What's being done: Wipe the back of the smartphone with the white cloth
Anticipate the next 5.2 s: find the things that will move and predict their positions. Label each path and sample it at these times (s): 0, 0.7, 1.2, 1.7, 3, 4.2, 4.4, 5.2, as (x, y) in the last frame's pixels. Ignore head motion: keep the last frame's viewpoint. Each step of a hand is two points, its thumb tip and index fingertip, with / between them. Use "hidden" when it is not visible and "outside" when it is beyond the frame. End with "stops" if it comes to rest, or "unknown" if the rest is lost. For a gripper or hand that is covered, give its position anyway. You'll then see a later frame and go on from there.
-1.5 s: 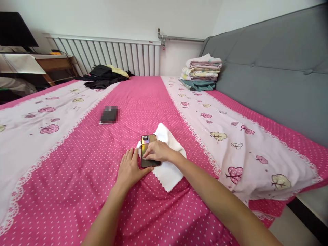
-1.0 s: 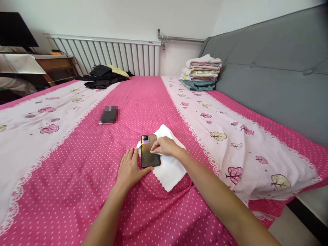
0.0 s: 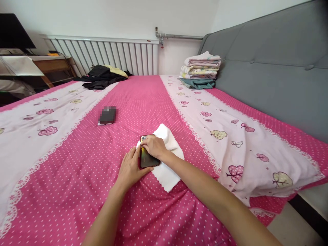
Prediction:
smartphone with glossy back: (149, 152) (150, 151) (150, 151) (147, 145) (147, 146) (146, 147) (147, 146) (149, 149)
left hand: (151, 166)/(141, 145) (153, 166)/(148, 147) (155, 165)/(145, 145) (151, 159)/(139, 143) (137, 145)/(137, 146) (130, 140)/(127, 142) (125, 141)/(122, 144) (148, 152)/(149, 152)
right hand: (142, 144)/(140, 145) (154, 143)/(152, 143) (154, 143)/(152, 143) (154, 144)/(154, 140) (151, 146)/(151, 142) (152, 147)/(151, 146) (151, 147)/(153, 145) (154, 149)/(157, 149)

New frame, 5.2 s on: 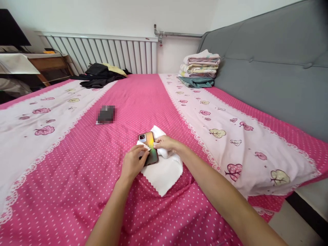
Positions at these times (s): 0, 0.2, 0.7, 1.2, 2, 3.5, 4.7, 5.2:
left hand: (147, 151)/(148, 151) (150, 155)/(151, 149) (154, 153)/(150, 144) (145, 151)/(140, 146) (133, 156)/(134, 152) (146, 156)/(143, 146) (142, 157)/(142, 155) (144, 155)/(144, 151)
right hand: (153, 148)/(156, 149) (152, 148)/(153, 147) (153, 149)/(155, 146) (153, 148)/(154, 145) (153, 149)/(155, 144) (152, 149)/(156, 146) (149, 168)/(147, 147) (143, 159)/(145, 147)

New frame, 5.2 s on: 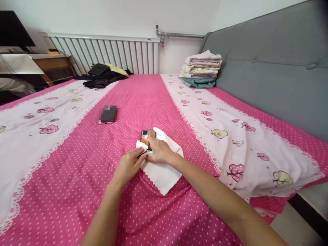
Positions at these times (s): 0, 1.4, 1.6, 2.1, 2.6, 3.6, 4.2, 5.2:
left hand: (146, 154)/(146, 150) (145, 154)/(147, 157) (146, 153)/(146, 158) (147, 155)/(147, 147) (147, 154)/(148, 149) (146, 153)/(147, 150) (147, 154)/(144, 146) (147, 155)/(145, 147)
right hand: (145, 158)/(147, 146) (154, 137)/(155, 138) (152, 140)/(152, 140) (150, 152)/(148, 152) (150, 147)/(147, 147) (152, 138)/(151, 138) (153, 153)/(150, 151) (156, 136)/(156, 136)

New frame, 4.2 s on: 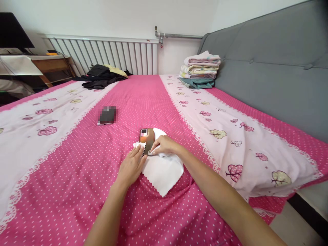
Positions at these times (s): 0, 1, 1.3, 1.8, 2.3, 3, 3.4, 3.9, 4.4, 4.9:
right hand: (152, 154)/(149, 152) (155, 137)/(155, 137) (156, 142)/(155, 142) (158, 150)/(158, 152) (158, 154)/(158, 156) (147, 158)/(145, 156) (154, 155)/(152, 155) (149, 152)/(147, 151) (148, 143)/(147, 143) (156, 140)/(155, 140)

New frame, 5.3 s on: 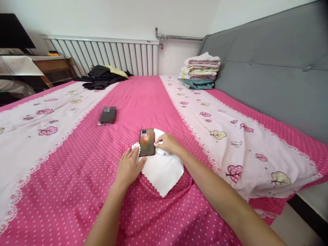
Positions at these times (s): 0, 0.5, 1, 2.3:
right hand: (155, 145)/(155, 146) (156, 151)/(155, 150) (156, 152)/(155, 151) (155, 148)/(155, 148)

